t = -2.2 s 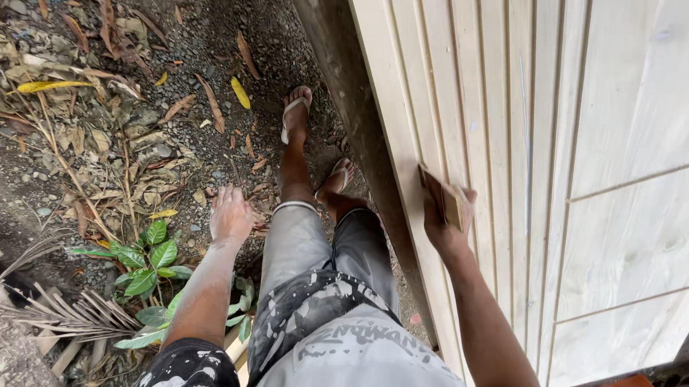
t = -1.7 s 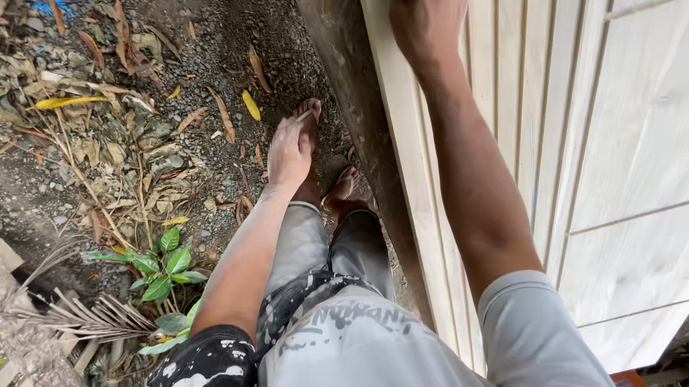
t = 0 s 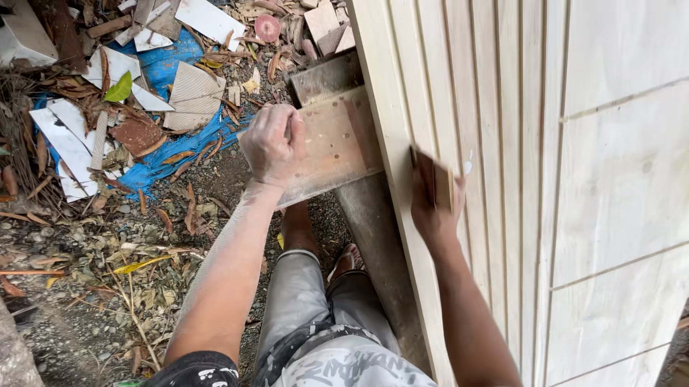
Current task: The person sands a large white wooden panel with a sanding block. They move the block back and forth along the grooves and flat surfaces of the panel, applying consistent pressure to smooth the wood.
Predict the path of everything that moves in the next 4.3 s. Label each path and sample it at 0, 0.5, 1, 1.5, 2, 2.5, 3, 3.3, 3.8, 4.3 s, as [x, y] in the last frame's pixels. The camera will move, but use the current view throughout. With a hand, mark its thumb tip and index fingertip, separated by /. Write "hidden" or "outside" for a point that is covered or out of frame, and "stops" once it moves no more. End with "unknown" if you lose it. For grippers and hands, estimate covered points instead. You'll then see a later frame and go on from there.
wooden sanding block with red sandpaper: [434, 180] [425, 135] [416, 88] [406, 40] [439, 254] [446, 282] [423, 252] outside [449, 374] outside
left hand: [293, 112]/[292, 119] [301, 109]/[292, 108] [297, 112]/[288, 116] [293, 103]/[287, 106] [294, 110]/[289, 114] [301, 108]/[292, 112] [297, 114]/[287, 112] [329, 271]/[321, 272] [408, 256]/[385, 235] [383, 228]/[363, 215]
right hand: [416, 165]/[421, 152] outside outside [394, 63]/[392, 52] [430, 248]/[433, 242] [436, 277]/[440, 270] [420, 272]/[433, 256] outside [450, 375]/[458, 371] outside

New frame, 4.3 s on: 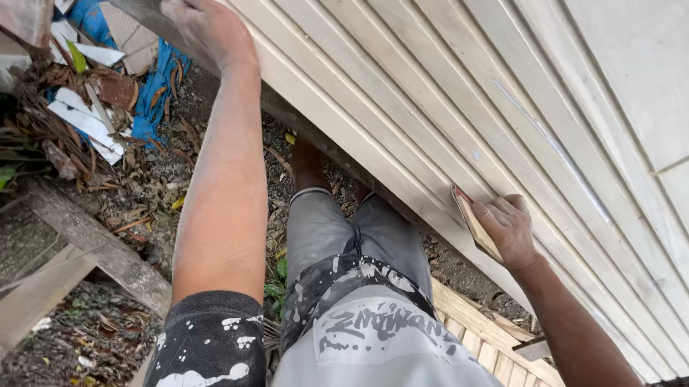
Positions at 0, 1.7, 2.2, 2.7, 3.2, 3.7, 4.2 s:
wooden sanding block with red sandpaper: [476, 225] outside outside outside outside outside outside
left hand: [188, 13]/[183, 17] [210, 1]/[205, 16] [194, 0]/[200, 18] [211, 12]/[215, 42] outside/[161, 13] outside outside
right hand: [471, 214]/[472, 202] outside outside outside outside outside outside

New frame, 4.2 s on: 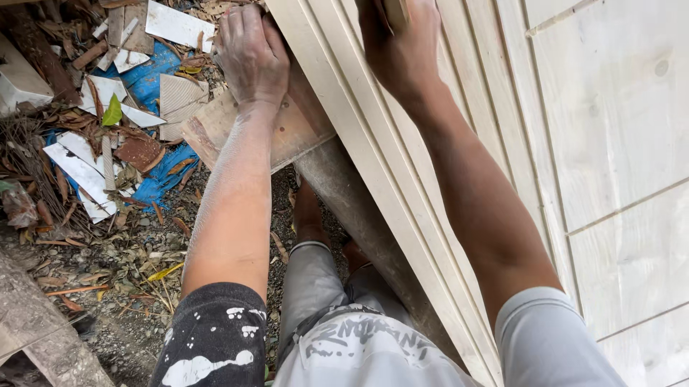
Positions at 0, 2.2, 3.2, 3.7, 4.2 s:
wooden sanding block with red sandpaper: [392, 13] [356, 15] [495, 351] [476, 301] outside
left hand: [265, 21]/[259, 15] [266, 27]/[256, 7] [367, 183]/[334, 165] unknown
right hand: [382, 35]/[384, 41] [385, 64]/[383, 44] [502, 348]/[504, 347] [480, 301]/[485, 302] outside

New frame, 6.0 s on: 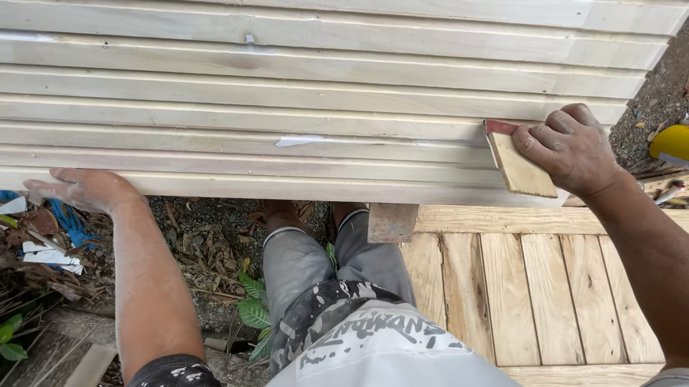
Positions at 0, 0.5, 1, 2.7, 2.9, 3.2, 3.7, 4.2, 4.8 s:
wooden sanding block with red sandpaper: [519, 160] [252, 145] [340, 145] outside outside outside outside outside outside
left hand: [49, 173]/[19, 179] [59, 174]/[31, 186] [62, 172]/[30, 183] outside unknown
right hand: [527, 142]/[517, 133] [270, 130]/[256, 120] [332, 137]/[320, 120] outside outside outside outside outside outside

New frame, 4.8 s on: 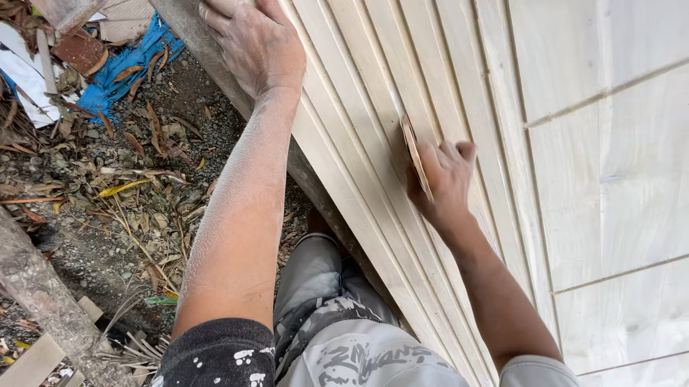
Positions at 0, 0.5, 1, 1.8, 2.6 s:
wooden sanding block with red sandpaper: [417, 159] [368, 89] outside hidden [375, 95]
right hand: [412, 148]/[411, 147] [378, 99]/[378, 80] outside outside [371, 101]/[376, 75]

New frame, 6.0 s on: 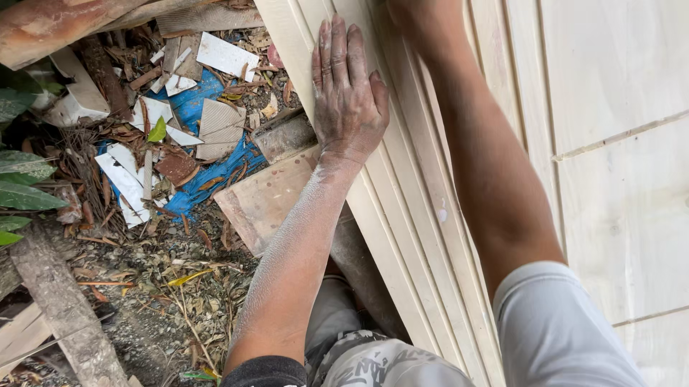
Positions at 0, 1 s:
right hand: outside/[401, 8] [398, 14]/[399, 6]

